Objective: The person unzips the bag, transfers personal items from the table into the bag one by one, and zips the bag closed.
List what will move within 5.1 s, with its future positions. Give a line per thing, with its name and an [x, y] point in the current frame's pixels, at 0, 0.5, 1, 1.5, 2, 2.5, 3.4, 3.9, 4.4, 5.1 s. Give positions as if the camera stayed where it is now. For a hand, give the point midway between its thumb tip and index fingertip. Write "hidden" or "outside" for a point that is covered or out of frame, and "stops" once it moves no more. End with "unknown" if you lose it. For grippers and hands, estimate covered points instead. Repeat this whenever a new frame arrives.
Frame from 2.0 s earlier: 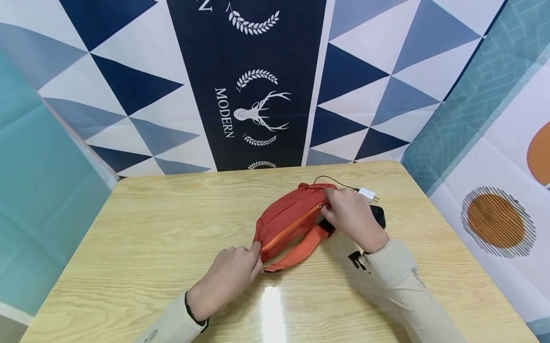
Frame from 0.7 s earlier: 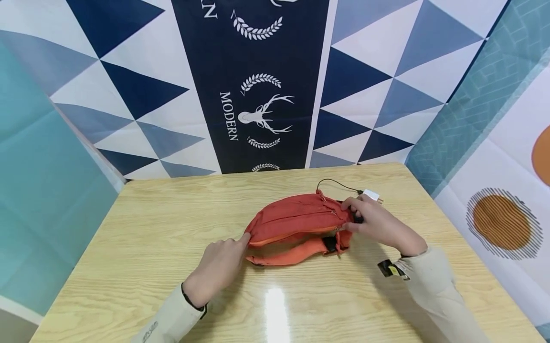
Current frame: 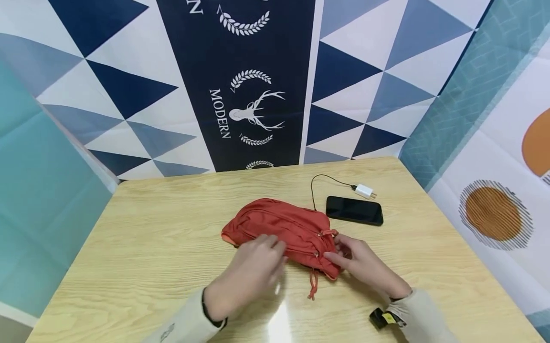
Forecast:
red waist bag: [282, 232] [281, 229] [285, 228] [284, 227] [283, 227] [281, 225] [283, 224] [284, 221] [293, 221] [293, 235]
left hand: [289, 256] [332, 252] [337, 258] [331, 253] [323, 251] [325, 249] [321, 251] [319, 248] [309, 248] [280, 254]
right hand: [336, 253] [338, 255] [343, 254] [342, 249] [337, 252] [337, 253] [340, 247] [343, 247] [344, 246] [349, 243]

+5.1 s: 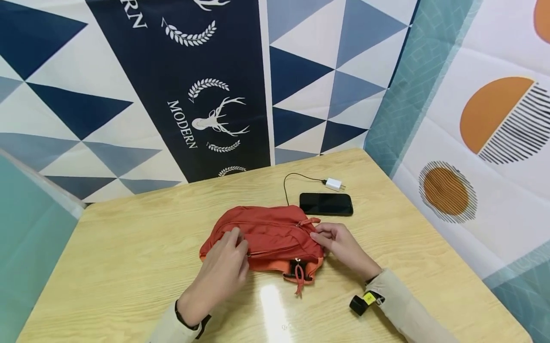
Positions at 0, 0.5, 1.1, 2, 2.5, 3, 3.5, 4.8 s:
red waist bag: [265, 236] [268, 242] [271, 250] [268, 244] [264, 237] [249, 236] [234, 231] [232, 233]
left hand: [252, 257] [228, 269] [238, 285] [256, 240] [250, 233] [235, 225] [221, 219] [220, 223]
right hand: [319, 237] [324, 230] [327, 226] [294, 249] [280, 270] [311, 231] [324, 217] [324, 213]

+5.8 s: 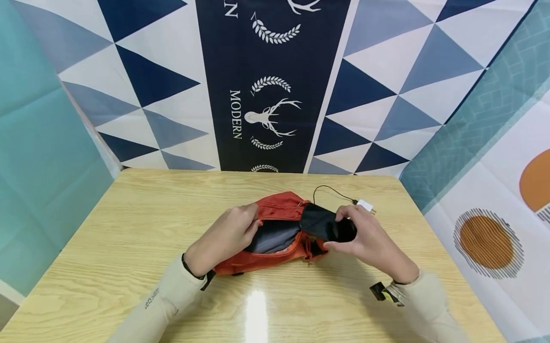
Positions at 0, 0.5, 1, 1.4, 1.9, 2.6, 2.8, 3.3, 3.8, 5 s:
red waist bag: [271, 233] [267, 227] [271, 223] [274, 224] [273, 223] [275, 222] [277, 222] [278, 224] [277, 227] [271, 226]
black smartphone: [327, 225] [292, 242] [272, 245] [277, 259] [277, 254] [286, 236] [289, 236] [290, 234] [283, 231] [283, 231]
left hand: [267, 224] [267, 223] [268, 223] [271, 227] [272, 229] [273, 229] [274, 232] [274, 232] [273, 229] [270, 226]
right hand: [341, 233] [308, 252] [288, 258] [285, 268] [285, 261] [274, 255] [273, 254] [277, 248] [290, 258] [285, 251]

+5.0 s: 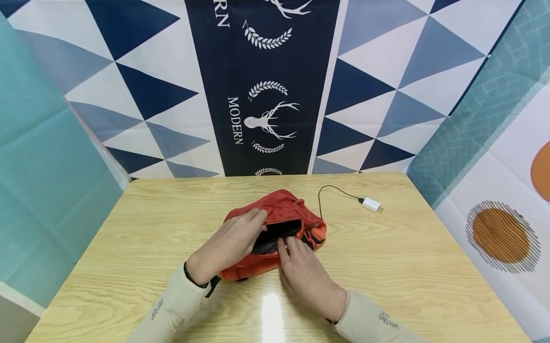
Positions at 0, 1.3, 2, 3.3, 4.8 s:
white charger with black cable: [369, 203] [369, 203] [369, 203] [344, 204] [331, 208]
left hand: [272, 229] [271, 228] [265, 228] [267, 228] [262, 222]
right hand: [289, 254] [281, 254] [336, 206] [341, 212] [349, 219]

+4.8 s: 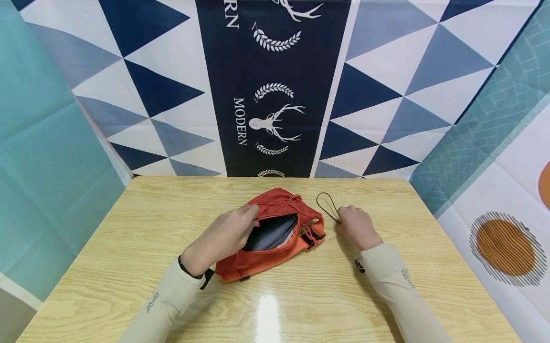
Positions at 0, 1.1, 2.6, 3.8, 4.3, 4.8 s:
white charger with black cable: [333, 212] [320, 215] hidden [282, 224] [275, 223] [273, 223]
right hand: [352, 224] [331, 227] [281, 239] [287, 246] [288, 243] [287, 258]

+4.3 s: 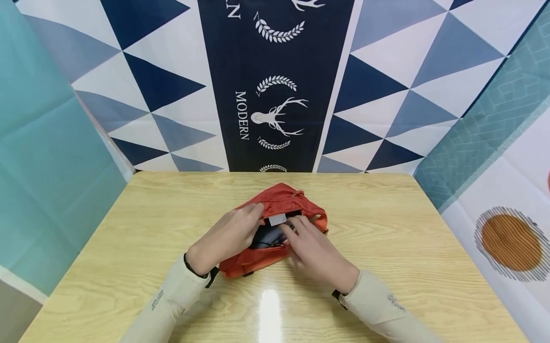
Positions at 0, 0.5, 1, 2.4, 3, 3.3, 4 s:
red waist bag: [272, 227] [274, 227] [274, 224] [270, 221] [270, 217] [268, 216] [267, 226]
left hand: [270, 222] [271, 223] [271, 226] [246, 253] [251, 248] [246, 250] [245, 255]
right hand: [291, 239] [290, 254] [279, 253] [257, 246] [261, 242] [270, 235] [303, 225]

